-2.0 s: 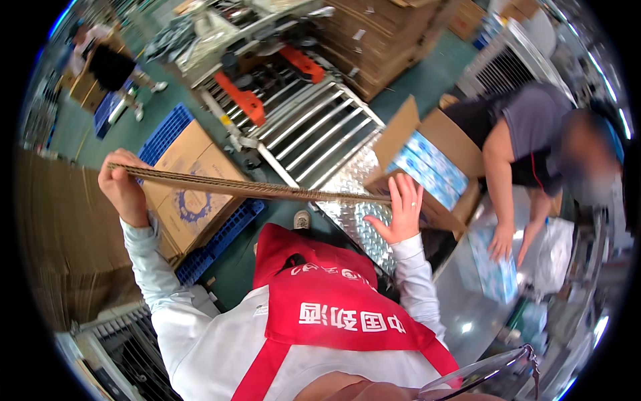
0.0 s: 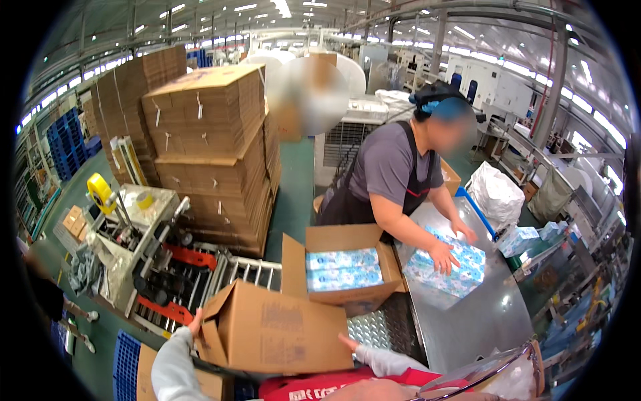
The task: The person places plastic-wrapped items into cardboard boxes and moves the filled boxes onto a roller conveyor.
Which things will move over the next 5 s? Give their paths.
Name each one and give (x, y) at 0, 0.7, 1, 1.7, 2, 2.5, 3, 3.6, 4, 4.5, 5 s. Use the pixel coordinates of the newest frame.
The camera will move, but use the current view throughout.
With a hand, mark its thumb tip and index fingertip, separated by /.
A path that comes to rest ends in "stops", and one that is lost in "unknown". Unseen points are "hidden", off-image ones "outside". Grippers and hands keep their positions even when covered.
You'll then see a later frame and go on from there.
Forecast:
brown cardboard box: (275, 329) (293, 333) (311, 330) (320, 335) (348, 325) (361, 328) stops
blue floral tissue pack: hidden hidden hidden (488, 235) (488, 235) (484, 246) (486, 262) (471, 271) (496, 261) (406, 322) (346, 359)
blue floral tissue pack: hidden hidden hidden hidden (532, 225) (532, 225) (532, 225) (532, 225) (512, 242) (474, 251) (368, 324)
left hand: (187, 321)/(193, 320) (260, 331)/(251, 318) (259, 336)/(258, 327) (255, 335)/(250, 330) (276, 330)/(263, 317) (438, 319)/(434, 304) (458, 310)/(455, 290) (453, 297)/(451, 268) (450, 303)/(444, 266) (363, 357)/(374, 322) (339, 376)/(344, 362)
right hand: (324, 335)/(325, 335) (311, 348)/(310, 326) (355, 335)/(366, 302) (369, 333)/(373, 316) (386, 326)/(394, 308) (462, 246)/(460, 238) (455, 282)/(452, 278) (464, 262)/(457, 270) (480, 265)/(483, 239) (452, 260)/(445, 260) (360, 349)/(338, 327)

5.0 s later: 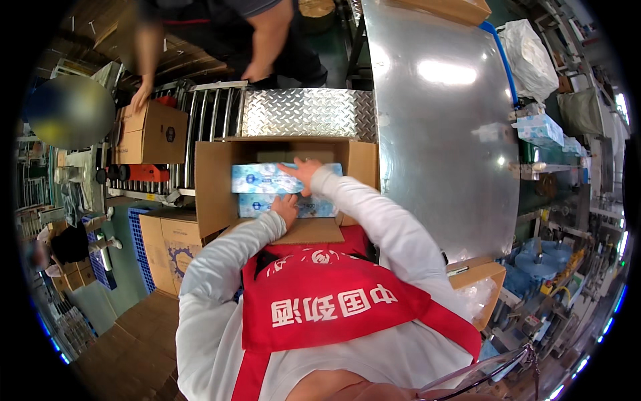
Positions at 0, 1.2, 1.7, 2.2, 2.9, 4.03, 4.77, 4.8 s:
brown cardboard box: (287, 187) (287, 187) (287, 187) (287, 187) (287, 187) (321, 165) (303, 171) (303, 171)
blue floral tissue pack: (287, 207) (307, 198) (307, 198) (307, 198) (307, 198) (307, 198) hidden hidden
blue floral tissue pack: (285, 178) (331, 200) (331, 200) (331, 200) (331, 200) (331, 200) hidden hidden
blue floral tissue pack: (539, 130) (438, 164) (462, 197) (299, 155) (302, 146) (340, 150) hidden hidden
blue floral tissue pack: hidden hidden (516, 128) (516, 128) (516, 128) (478, 114) (406, 97) (406, 97)
blue floral tissue pack: hidden hidden hidden (552, 139) (552, 139) (552, 139) (500, 128) (494, 129)
small clear plastic hook: hidden hidden (436, 312) (444, 317) (369, 191) hidden hidden hidden
left hand: (289, 221)/(297, 204) (424, 175)/(438, 140) (408, 201)/(447, 180) (289, 181)/(312, 178) (301, 166)/(313, 150) (400, 140)/(409, 122) (446, 133)/(453, 107) (447, 134)/(453, 107)
right hand: (306, 195)/(279, 164) (453, 227)/(458, 222) (431, 294)/(439, 291) (438, 316)/(446, 315) (373, 197)/(379, 186) (464, 100)/(483, 101) (479, 124)/(486, 115) (482, 122)/(491, 112)

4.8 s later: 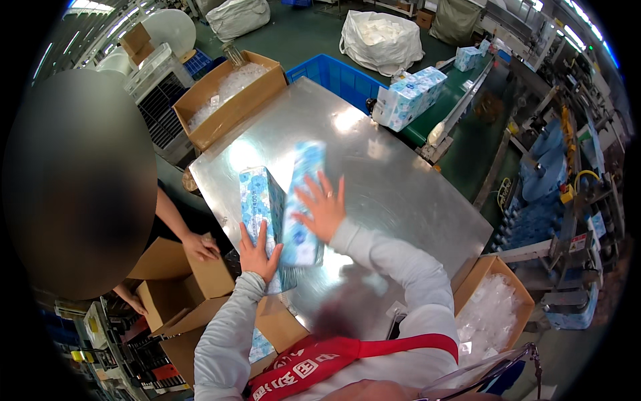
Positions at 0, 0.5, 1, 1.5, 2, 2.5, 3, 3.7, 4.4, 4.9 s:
brown cardboard box: (245, 341) (245, 341) (245, 341) (245, 341) (245, 341) (245, 341) (245, 341) (245, 341) (199, 363) (212, 356)
blue floral tissue pack: (263, 223) (260, 228) (310, 278) (295, 277) (198, 346) (211, 331) stops
blue floral tissue pack: (304, 203) (288, 222) (345, 284) (332, 290) (197, 377) (214, 358) (221, 356) (233, 347) (221, 352) (217, 350)
blue floral tissue pack: (412, 98) (371, 143) (383, 289) (377, 294) (209, 395) (227, 377) (234, 374) (247, 365) (233, 370) hidden
left hand: (281, 248)/(263, 223) (284, 250)/(243, 218) (309, 289)/(287, 255) (281, 307)/(284, 281) (168, 346)/(161, 327) (212, 381)/(189, 346) (207, 369)/(178, 347) (212, 335)/(189, 331) outside/(192, 378) (222, 360)/(195, 350)
right hand: (298, 203)/(305, 178) (344, 156)/(353, 146) (391, 291)/(386, 293) (375, 310)/(373, 294) (300, 380)/(308, 367) (251, 362)/(218, 325) (273, 360)/(245, 322) (275, 357)/(246, 320) (257, 336)/(261, 313) (228, 330)/(212, 318)

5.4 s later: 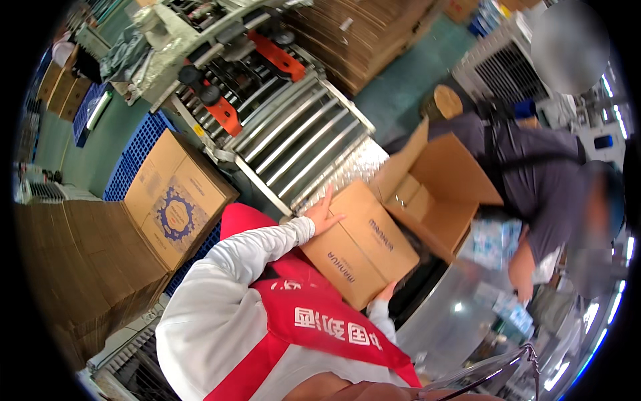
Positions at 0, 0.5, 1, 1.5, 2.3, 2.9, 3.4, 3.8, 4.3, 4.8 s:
brown cardboard box: (359, 244) (291, 112) (279, 80) (274, 60) hidden hidden hidden hidden hidden hidden
brown cardboard box: (175, 200) (175, 200) (175, 200) (171, 193) (155, 201) (273, 313) (364, 313) (392, 326) (391, 315) (379, 303)
left hand: (342, 217)/(328, 182) (281, 109)/(275, 85) (258, 107)/(254, 89) (230, 208)/(230, 196) (183, 230)/(177, 209) (101, 288)/(121, 298) (308, 234)/(267, 183) (300, 264)/(335, 213) (347, 297)/(364, 249) (349, 254)/(362, 227)
right hand: (395, 277)/(386, 266) (322, 138)/(334, 139) (299, 111)/(305, 114) (355, 301)/(358, 300) (340, 284)/(345, 283) (375, 312)/(390, 296) (410, 320)/(420, 307) (432, 299)/(456, 287) (412, 282)/(433, 270) (406, 266)/(404, 264)

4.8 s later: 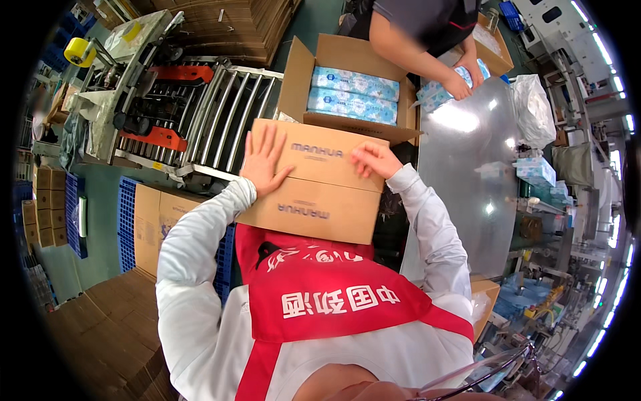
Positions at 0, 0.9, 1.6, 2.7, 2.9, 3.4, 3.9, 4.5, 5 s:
brown cardboard box: (312, 182) (300, 163) (305, 170) (436, 180) stops
blue floral tissue pack: hidden hidden hidden (610, 235) (610, 235) (610, 235) (610, 235) (585, 201) (592, 210)
left hand: (289, 169)/(285, 138) (270, 159)/(268, 147) (236, 153)/(235, 152) (505, 306)/(514, 308) (516, 311)/(523, 310) (546, 216)/(557, 194) (527, 201)/(527, 144) (562, 230)/(572, 196) (467, 177)/(479, 144)
right hand: (356, 157)/(357, 159) (247, 192)/(260, 183) (360, 187)/(364, 185) (401, 203)/(420, 189) (402, 202)/(419, 189) (405, 202)/(421, 188) (404, 204)/(421, 190) (489, 178)/(510, 155) (483, 178)/(501, 144)

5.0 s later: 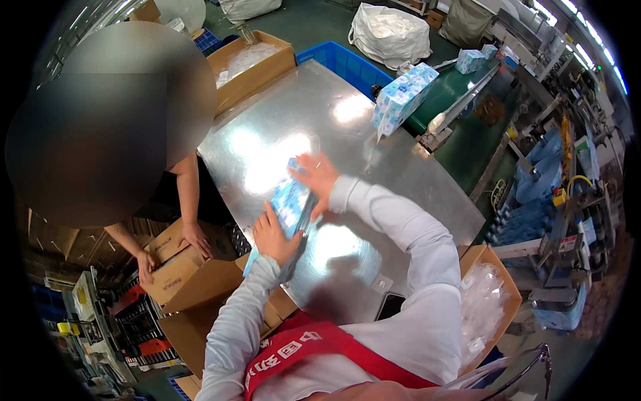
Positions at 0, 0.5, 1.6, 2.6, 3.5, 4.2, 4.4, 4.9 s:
blue floral tissue pack: (285, 213) (174, 263) (233, 333) (243, 325) stops
blue floral tissue pack: (405, 97) (325, 152) (229, 313) stops
blue floral tissue pack: (470, 61) (470, 61) (470, 61) (294, 219) (202, 312) (212, 293) (218, 291) (198, 302)
blue floral tissue pack: hidden hidden hidden hidden (363, 117) (363, 117) (363, 117) (354, 132)
small clear plastic hook: (383, 284) (383, 284) (383, 284) (383, 284) (378, 265) hidden hidden hidden
left hand: (296, 235)/(265, 202) (227, 296)/(180, 260) (247, 331)/(240, 321) (277, 223)/(261, 196) (213, 322)/(218, 309) (225, 307)/(220, 288) (218, 315)/(208, 299) (240, 300)/(235, 284)
right hand: (318, 212)/(294, 165) (324, 169)/(320, 125) (261, 318)/(238, 301) (294, 262)/(294, 251) (380, 263)/(385, 261) (244, 320)/(244, 307) (261, 301)/(264, 293) (295, 156)/(314, 139)

